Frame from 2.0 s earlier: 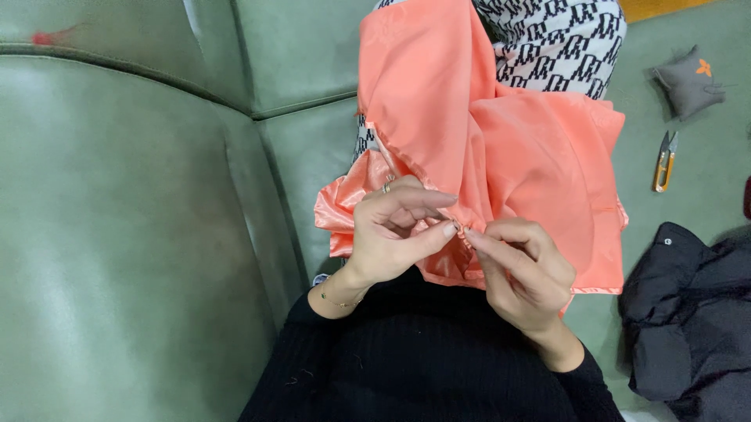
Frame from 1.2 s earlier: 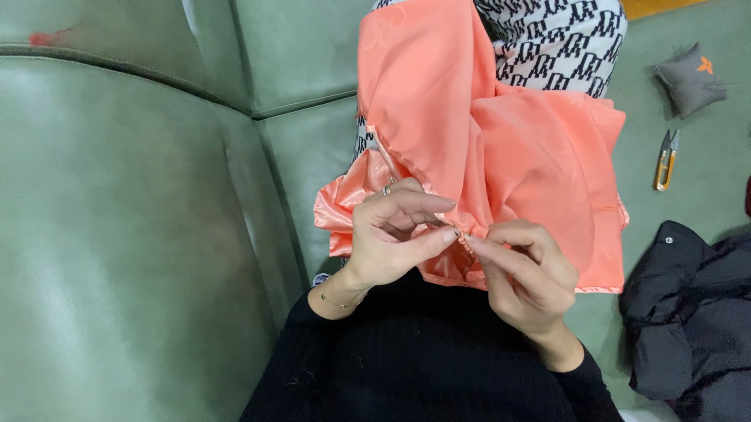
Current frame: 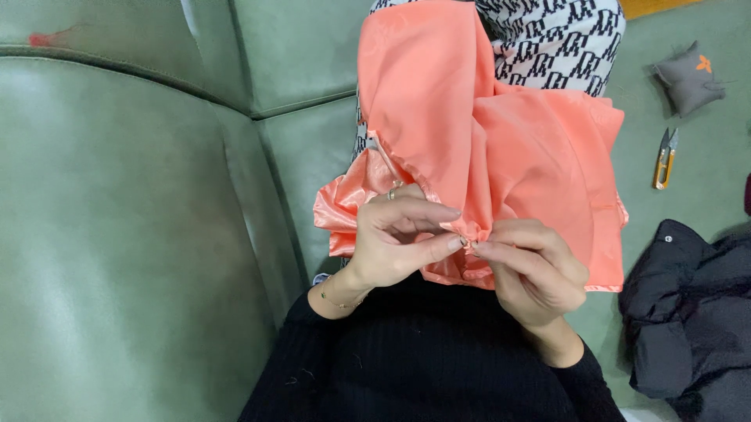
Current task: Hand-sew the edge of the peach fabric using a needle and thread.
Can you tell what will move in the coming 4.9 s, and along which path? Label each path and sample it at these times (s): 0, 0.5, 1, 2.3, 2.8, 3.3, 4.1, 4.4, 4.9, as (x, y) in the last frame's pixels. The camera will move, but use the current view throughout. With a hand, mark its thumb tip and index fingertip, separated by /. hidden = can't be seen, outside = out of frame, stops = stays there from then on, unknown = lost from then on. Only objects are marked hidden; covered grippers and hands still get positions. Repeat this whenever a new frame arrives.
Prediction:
peach satin fabric: (481, 152) (482, 154) (480, 150) (484, 169) (488, 168) (482, 169) (521, 197) (502, 164) (491, 157)
sewing needle with thread: (468, 244) (482, 234) (490, 208) hidden (750, 13) hidden hidden hidden hidden
left hand: (458, 244)/(456, 210) (481, 250)/(481, 215) (480, 219)/(489, 200) (468, 216)/(486, 194) (484, 228)/(491, 200) (464, 193)/(464, 194) (459, 33)/(469, 21) outside (525, 230)/(542, 204)
right hand: (477, 231)/(478, 247) (495, 218)/(486, 239) (495, 209)/(504, 197) unknown

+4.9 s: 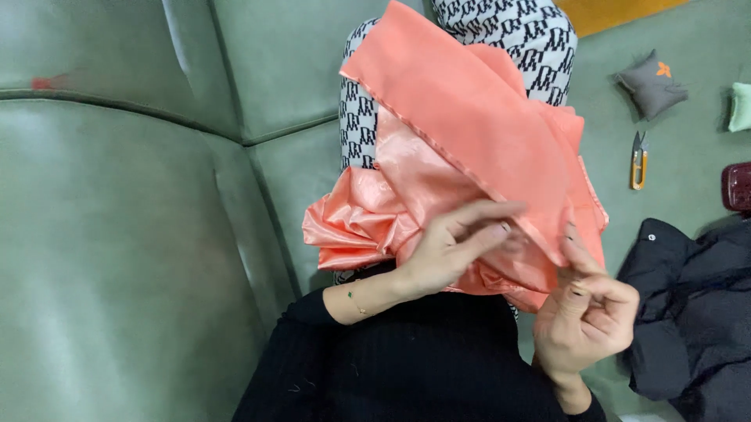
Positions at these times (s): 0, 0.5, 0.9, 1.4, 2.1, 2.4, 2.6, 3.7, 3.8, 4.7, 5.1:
sewing needle with thread: hidden (483, 245) (474, 238) (474, 237) (472, 241) (471, 244) (469, 244) (463, 244) stops
left hand: (505, 236)/(520, 211) (468, 239)/(465, 208) (465, 238)/(463, 208) (466, 238)/(465, 206) (466, 244)/(465, 206) (464, 245)/(461, 207) (463, 246)/(460, 212) (456, 243)/(457, 208) (456, 243)/(456, 208) (454, 246)/(451, 211) (456, 249)/(452, 217)
right hand: (581, 284)/(582, 283) (489, 240)/(493, 235) (495, 244)/(486, 239) (499, 244)/(485, 240) (494, 238)/(484, 243) (482, 246)/(480, 247) (475, 246)/(477, 245) (486, 254)/(476, 246) (487, 254)/(477, 247) (489, 251)/(477, 249) (479, 258)/(475, 252)

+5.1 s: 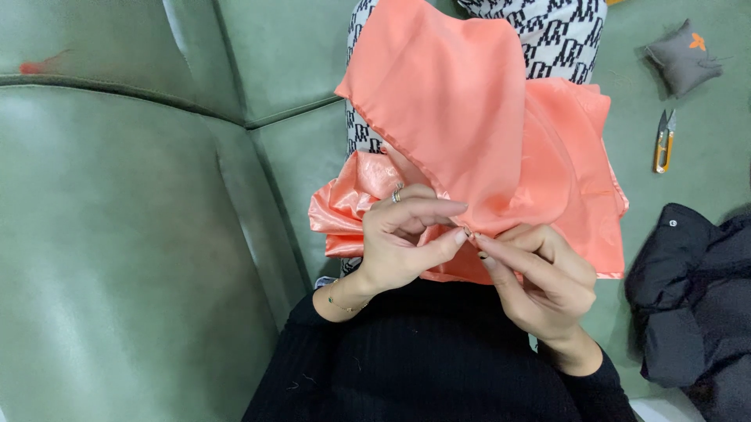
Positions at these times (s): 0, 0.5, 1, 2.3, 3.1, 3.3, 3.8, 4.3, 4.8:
right hand: (488, 245)/(484, 239) (490, 247)/(482, 251) (490, 250)/(481, 244) (487, 241)/(489, 246) (485, 243)/(481, 243) (491, 237)/(483, 245) (481, 244)/(481, 251) (492, 230)/(485, 250) (497, 229)/(478, 240)

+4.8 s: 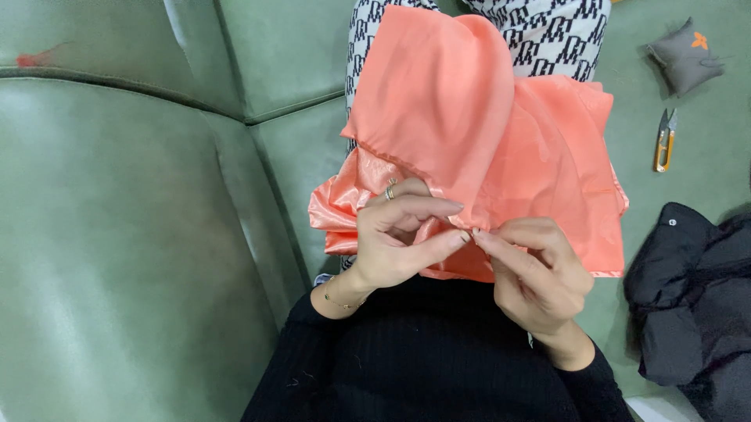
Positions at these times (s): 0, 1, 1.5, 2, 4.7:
peach satin fabric: (479, 147) (476, 147) (478, 148) (473, 152) (476, 171)
sewing needle with thread: (471, 232) (466, 232) (478, 223) (476, 211) hidden
left hand: (458, 237)/(453, 205) (455, 235)/(451, 209) (473, 227)/(476, 203) (480, 227)/(478, 200) (475, 192)/(483, 180)
right hand: (498, 227)/(478, 239) (483, 227)/(476, 239) (491, 210)/(479, 228) (484, 203)/(481, 218) outside/(718, 172)

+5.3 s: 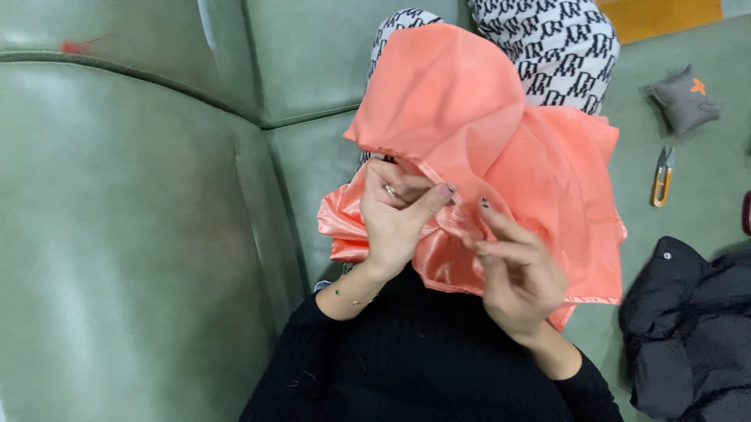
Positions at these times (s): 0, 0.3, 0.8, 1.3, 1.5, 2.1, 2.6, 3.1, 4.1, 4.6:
sewing needle with thread: hidden (452, 215) (448, 229) (450, 230) (449, 229) (448, 227) (450, 226) (448, 228) (449, 234) (452, 227)
left hand: (449, 188)/(418, 181) (432, 206)/(429, 191) (433, 218)/(431, 190) (435, 222)/(434, 188) (438, 222)/(436, 188) (440, 224)/(437, 192) (444, 226)/(440, 194) (444, 229)/(439, 197) (445, 237)/(443, 196) (445, 230)/(441, 193)
right hand: (484, 239)/(483, 248) (466, 219)/(467, 216) (460, 228)/(459, 224) (462, 230)/(462, 230) (462, 229)/(463, 228) (459, 230)/(459, 226) (458, 233)/(460, 227) (460, 230)/(456, 230) (459, 235)/(456, 239) (467, 236)/(464, 236)

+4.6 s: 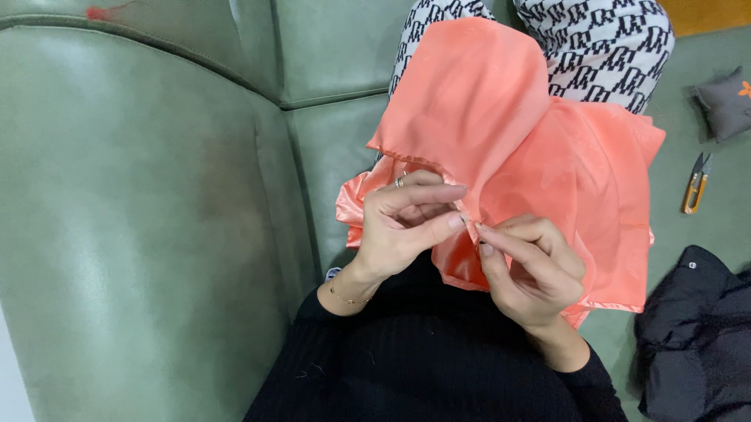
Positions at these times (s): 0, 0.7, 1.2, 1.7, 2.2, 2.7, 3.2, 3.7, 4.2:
sewing needle with thread: (471, 223) (466, 228) (471, 232) (479, 236) (468, 220) (467, 219) (470, 231) (472, 232) (477, 234)

